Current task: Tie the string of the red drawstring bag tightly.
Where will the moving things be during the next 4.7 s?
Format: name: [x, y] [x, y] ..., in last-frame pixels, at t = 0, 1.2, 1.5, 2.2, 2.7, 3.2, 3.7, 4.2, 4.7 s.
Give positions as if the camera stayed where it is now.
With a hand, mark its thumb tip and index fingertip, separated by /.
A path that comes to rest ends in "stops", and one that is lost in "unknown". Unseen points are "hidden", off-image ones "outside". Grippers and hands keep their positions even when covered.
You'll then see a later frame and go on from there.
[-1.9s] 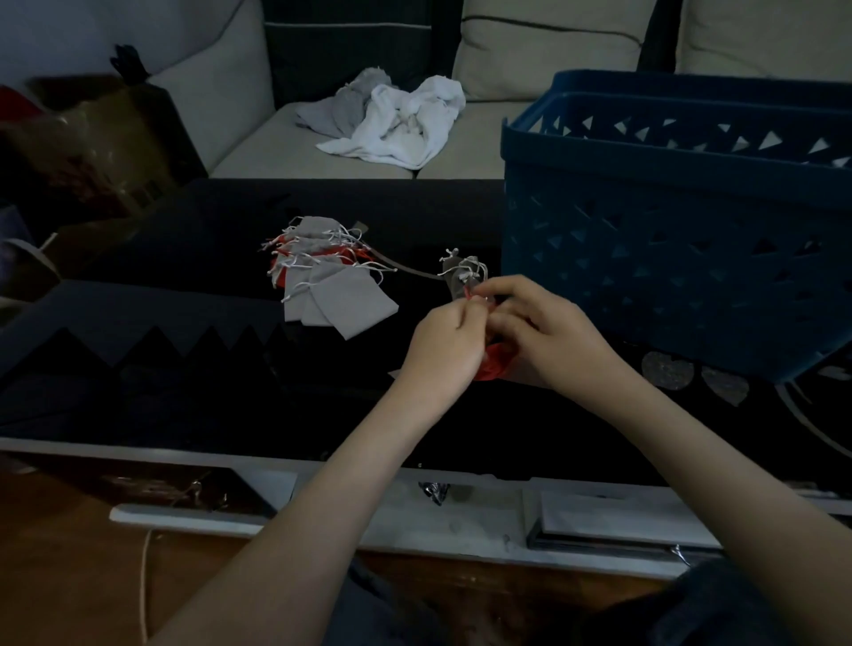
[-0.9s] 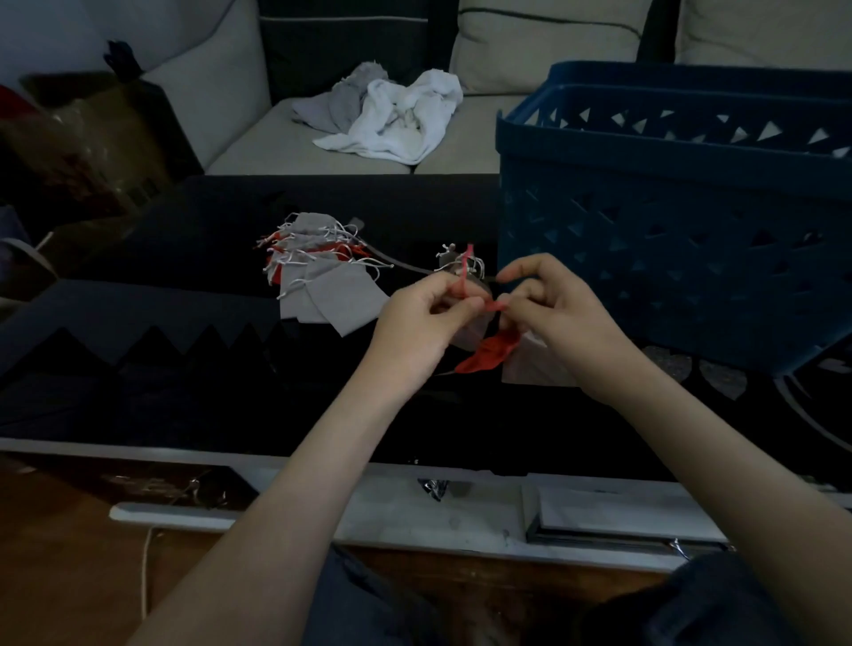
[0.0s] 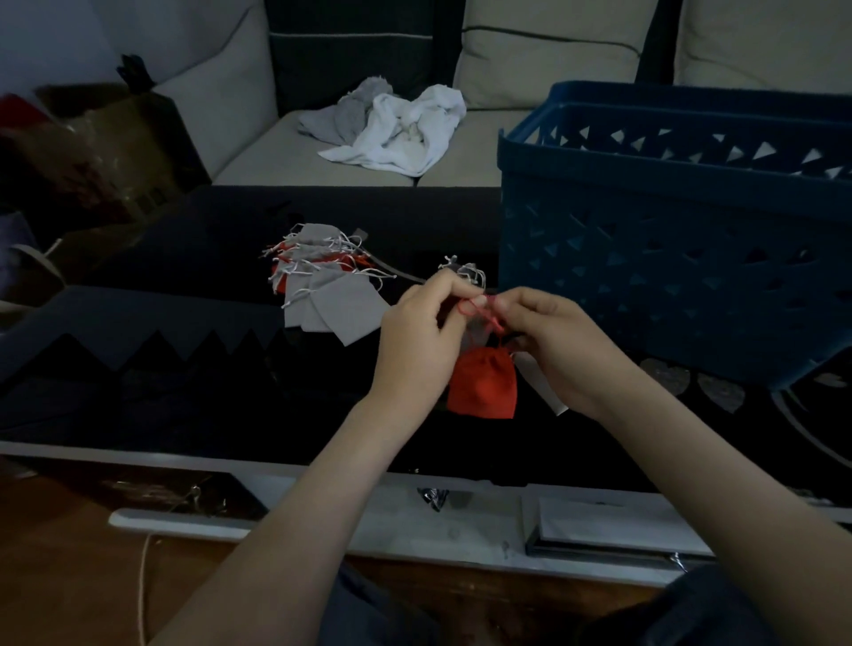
red drawstring bag: [483, 384] [469, 370] [487, 363] [480, 375] [490, 371] [488, 379] [464, 333] [467, 363] [468, 375]
left hand: [477, 297]/[479, 299] [451, 268]/[470, 292] [476, 312]/[488, 308] [482, 308]/[489, 317] [488, 313]/[491, 318] [490, 312]/[495, 326] [447, 276]/[471, 284] [462, 314]/[490, 316] [469, 313]/[489, 324]
right hand: [494, 299]/[481, 315] [475, 311]/[467, 321] [489, 300]/[483, 307] [481, 307]/[468, 299] [491, 301]/[485, 306] [493, 297]/[489, 297] [499, 296]/[481, 311] [494, 319]/[511, 348] [502, 311]/[488, 312]

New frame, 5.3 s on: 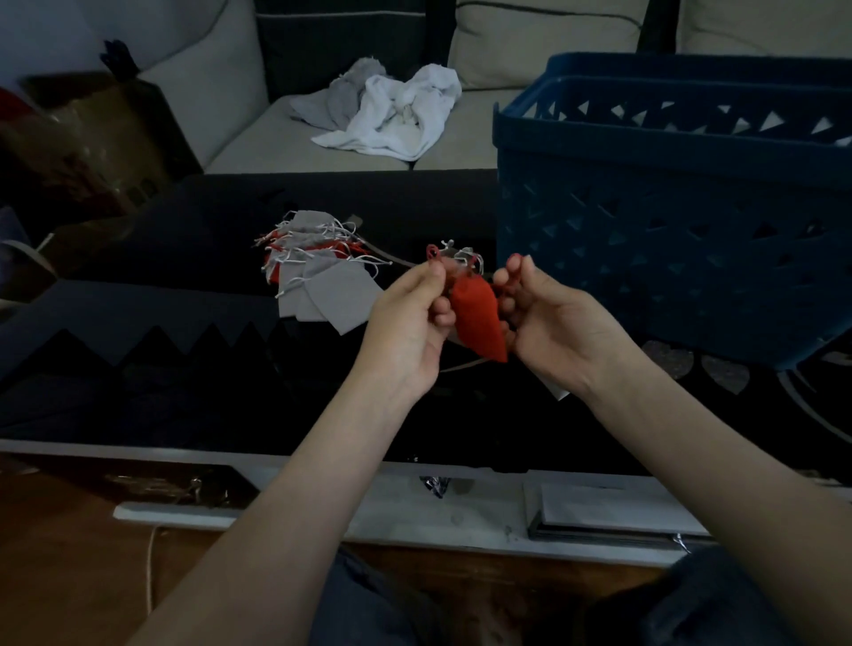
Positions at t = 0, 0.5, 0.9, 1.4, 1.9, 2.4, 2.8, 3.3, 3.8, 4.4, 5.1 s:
red drawstring bag: [478, 317] [482, 353] [488, 347] [500, 348] [504, 363] [509, 360] [499, 349] [492, 351] [490, 347] [502, 314] [481, 369]
left hand: [441, 268]/[460, 267] [470, 288]/[475, 277] [473, 300]/[494, 312] [472, 279]/[498, 303] [482, 290]/[504, 301] [488, 313]/[497, 311] [479, 295]/[478, 303] [491, 282]/[489, 298] [495, 293]/[493, 295] [465, 282]/[472, 290] [464, 294]/[470, 301]
right hand: [517, 258]/[512, 265] [496, 287]/[486, 278] [493, 300]/[501, 270] [488, 291]/[483, 282] [495, 298]/[488, 281] [496, 303]/[497, 292] [504, 294]/[469, 294] [505, 294]/[493, 305] [504, 290]/[496, 299] [534, 292]/[535, 293] [456, 327]/[450, 283]

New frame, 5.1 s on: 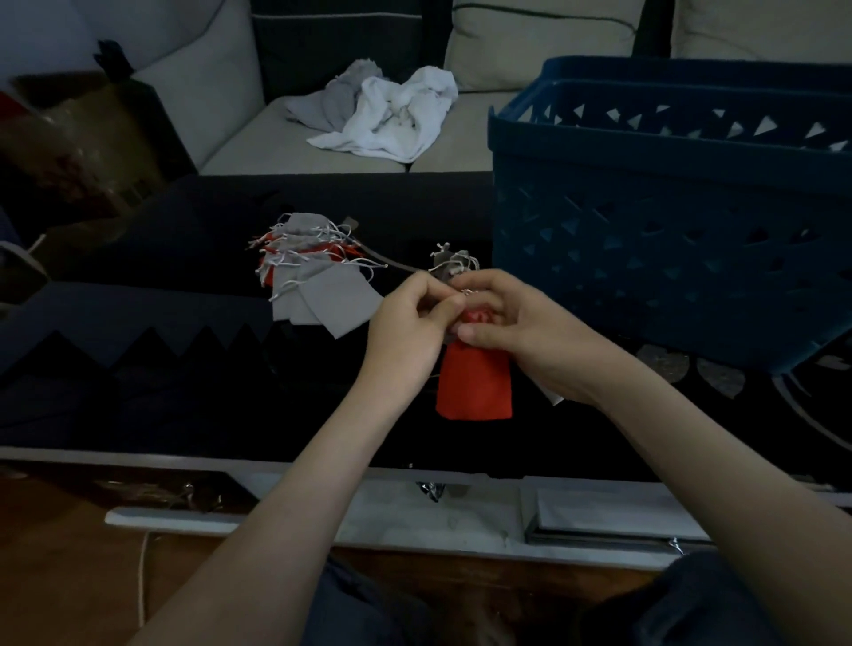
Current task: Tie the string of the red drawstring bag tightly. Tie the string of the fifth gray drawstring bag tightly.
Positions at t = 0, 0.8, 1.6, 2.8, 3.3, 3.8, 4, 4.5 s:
red drawstring bag: [475, 378] [430, 372] [452, 399] stops
gray drawstring bag: [341, 300] [340, 290] [457, 292] [476, 357] [486, 376] [480, 375] [477, 374] [475, 368]
left hand: [459, 298]/[465, 306] [355, 318]/[356, 314] [476, 329]/[470, 335] [408, 274]/[416, 305] [505, 257]/[517, 314] [469, 281]/[496, 316] [458, 279]/[482, 317] [454, 274]/[466, 314]
right hand: [452, 331]/[445, 287] [434, 319]/[433, 307] [464, 295]/[449, 284] [542, 263]/[538, 283] [475, 301]/[460, 302] [469, 310]/[458, 285] [476, 297]/[464, 285] [476, 300]/[481, 273]

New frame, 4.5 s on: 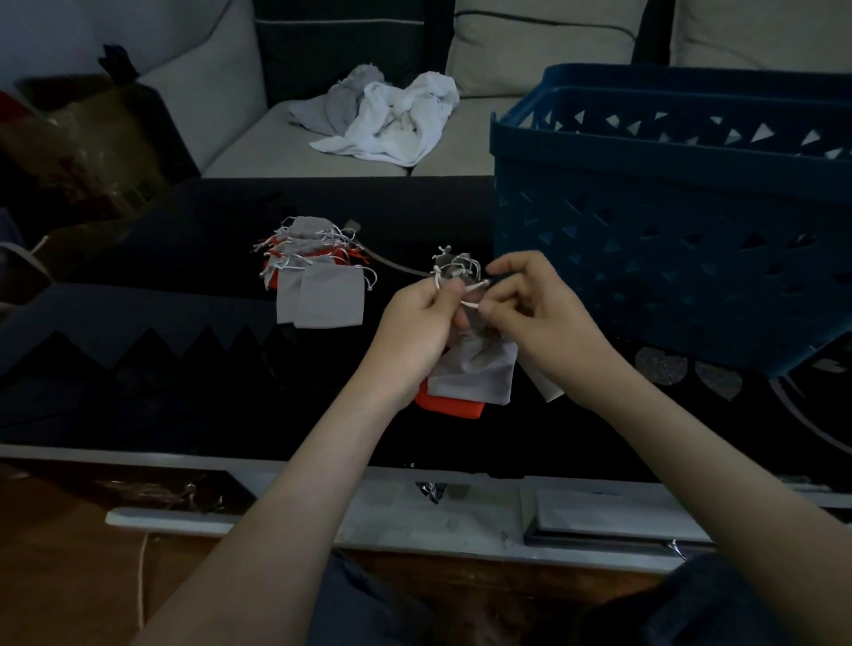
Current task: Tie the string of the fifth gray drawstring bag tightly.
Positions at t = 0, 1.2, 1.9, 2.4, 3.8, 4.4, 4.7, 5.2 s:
gray drawstring bag: [477, 368] [476, 341] [491, 329] [477, 353] [466, 357] [488, 361] [492, 358] [490, 352]
left hand: [456, 276]/[468, 315] [470, 264]/[471, 276] [452, 262]/[458, 280] [480, 287]/[491, 284] [463, 266]/[484, 280] [477, 286]/[490, 302] [473, 291]/[496, 302] [475, 275]/[500, 306]
right hand: [478, 301]/[483, 275] [517, 254]/[495, 264] [496, 291]/[487, 281] [486, 291]/[481, 295] [481, 297]/[478, 323] [493, 287]/[484, 302] [487, 295]/[476, 288] [491, 287]/[492, 292]

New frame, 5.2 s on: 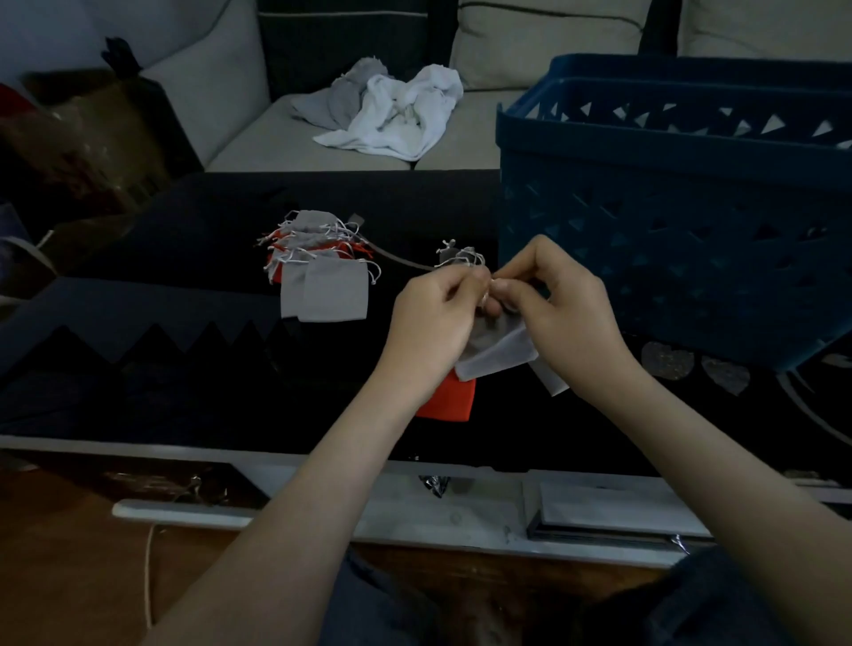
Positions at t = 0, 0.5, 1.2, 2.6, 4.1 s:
gray drawstring bag: [495, 345] [497, 353] [495, 355] [522, 340] [448, 329]
left hand: [481, 268]/[505, 299] [485, 270]/[502, 279] [487, 277]/[494, 283] [489, 277]/[485, 253] [399, 249]/[409, 270]
right hand: [496, 280]/[497, 285] [473, 294]/[468, 303] [489, 282]/[478, 297] [497, 270]/[486, 279] [443, 321]/[447, 283]

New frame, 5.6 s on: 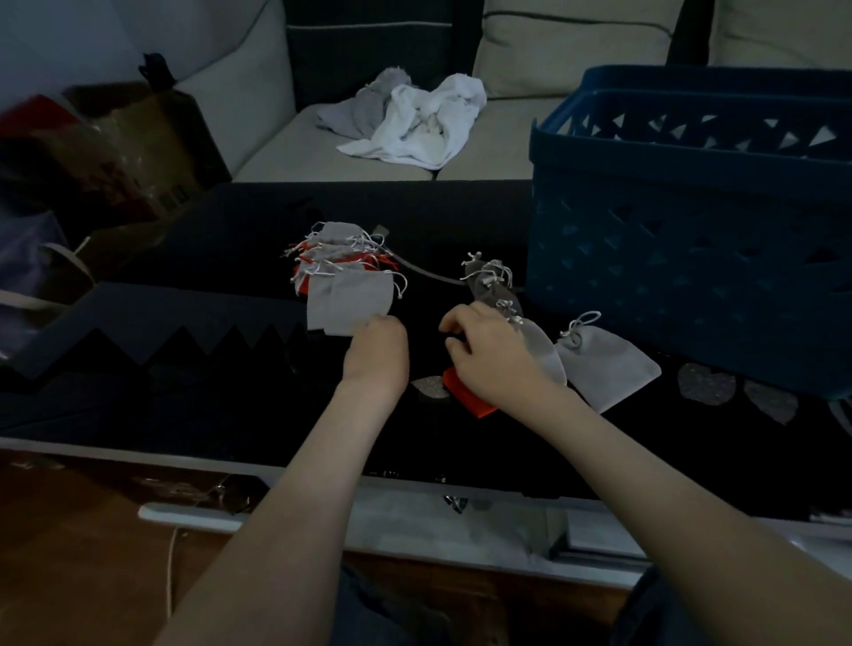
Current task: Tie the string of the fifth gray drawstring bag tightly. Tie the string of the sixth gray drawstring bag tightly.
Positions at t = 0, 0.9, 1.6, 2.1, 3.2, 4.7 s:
gray drawstring bag: [538, 353] [554, 392] stops
gray drawstring bag: [358, 301] [524, 316] [535, 367] [517, 360] [532, 378] [511, 389]
left hand: [380, 339]/[388, 328] [453, 272]/[476, 318] [486, 280]/[515, 293] [443, 302]/[444, 302] [513, 308]/[541, 326] [514, 280]/[523, 281]
right hand: [450, 336]/[441, 325] [511, 301]/[497, 287] [532, 312]/[498, 323] [579, 275]/[582, 293] [523, 314]/[514, 293] [518, 296]/[508, 308]

